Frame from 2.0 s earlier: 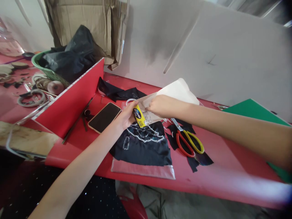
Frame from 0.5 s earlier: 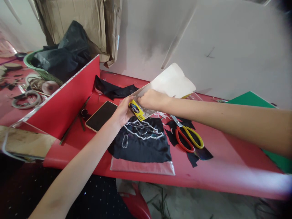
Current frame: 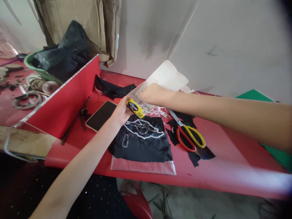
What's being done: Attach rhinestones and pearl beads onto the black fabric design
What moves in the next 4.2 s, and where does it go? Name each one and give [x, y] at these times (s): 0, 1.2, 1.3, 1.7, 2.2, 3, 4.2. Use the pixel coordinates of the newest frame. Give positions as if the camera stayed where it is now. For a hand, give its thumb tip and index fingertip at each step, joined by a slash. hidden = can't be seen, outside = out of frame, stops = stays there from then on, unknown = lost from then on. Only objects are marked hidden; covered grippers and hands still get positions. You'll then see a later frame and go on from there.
yellow and white cardboard box of rhinestones: [147, 99] [127, 94] stops
left hand: [131, 95]/[133, 96] [120, 94]/[117, 89] [123, 93]/[120, 87] [152, 110]/[153, 105] [149, 110]/[148, 101] [150, 111]/[148, 105] [135, 111]/[139, 111]
right hand: [145, 95]/[144, 100] [147, 105]/[149, 109] [149, 106]/[151, 111] [150, 109]/[151, 114] [149, 111]/[149, 111] [148, 112]/[148, 112] [140, 123]/[138, 126]

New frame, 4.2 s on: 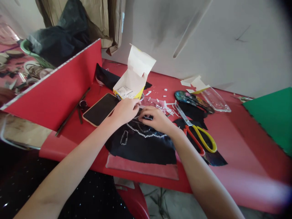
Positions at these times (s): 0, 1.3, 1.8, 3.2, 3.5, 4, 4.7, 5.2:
left hand: [137, 105]/[141, 106] [137, 106]/[141, 106] [136, 106]/[141, 106] [136, 106]/[140, 106] [136, 106]/[140, 106] [136, 106]/[140, 106] [136, 107]/[139, 108] [137, 110]/[140, 112]
right hand: [141, 119]/[139, 122] [143, 120]/[140, 122] [142, 120]/[140, 121] [142, 118]/[139, 120] [141, 118]/[140, 119] [142, 120]/[140, 122] [143, 121]/[140, 123] [143, 116]/[142, 115]

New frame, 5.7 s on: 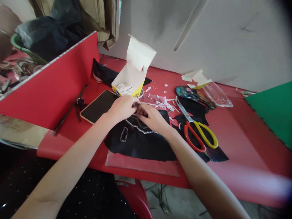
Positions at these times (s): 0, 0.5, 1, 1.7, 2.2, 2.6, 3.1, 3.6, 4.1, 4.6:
left hand: [135, 108]/[140, 107] [135, 117]/[136, 117] [132, 116]/[135, 115] [132, 117]/[136, 113] [132, 117]/[136, 112] [131, 117]/[136, 112] [132, 116]/[136, 111] [131, 116]/[136, 112] [131, 116]/[136, 112] [134, 89]/[128, 76]
right hand: [141, 115]/[140, 116] [140, 116]/[140, 118] [139, 115]/[141, 117] [139, 114]/[143, 116] [144, 116]/[139, 118] [144, 117]/[139, 119] [144, 117]/[140, 119] [143, 117]/[139, 119] [140, 115]/[140, 115] [159, 95]/[162, 96]

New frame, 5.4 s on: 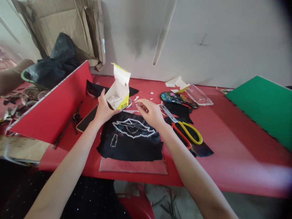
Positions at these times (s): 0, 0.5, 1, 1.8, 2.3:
yellow and white cardboard box of rhinestones: [118, 94] [134, 95] [137, 101] [137, 108] [131, 94]
left hand: [121, 111]/[105, 89] [136, 116]/[118, 87] [114, 92]/[132, 100] [121, 102]/[135, 108] [115, 92]/[129, 95]
right hand: [138, 106]/[134, 104] [146, 105]/[141, 99] [155, 105]/[149, 100] [156, 103]/[147, 97] [146, 102]/[151, 84]

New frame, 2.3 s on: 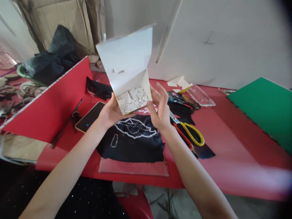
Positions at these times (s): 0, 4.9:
yellow and white cardboard box of rhinestones: [133, 92] [135, 100]
left hand: [116, 91]/[131, 94] [132, 118]/[136, 106]
right hand: [149, 102]/[155, 82] [143, 107]/[139, 106]

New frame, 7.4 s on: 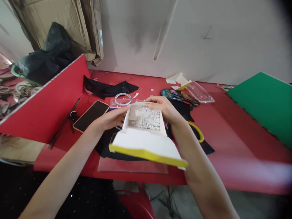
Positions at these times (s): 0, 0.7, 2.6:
yellow and white cardboard box of rhinestones: [145, 120] [144, 121] [125, 109]
right hand: [144, 104]/[143, 106] [146, 101]/[140, 100] [138, 102]/[141, 97]

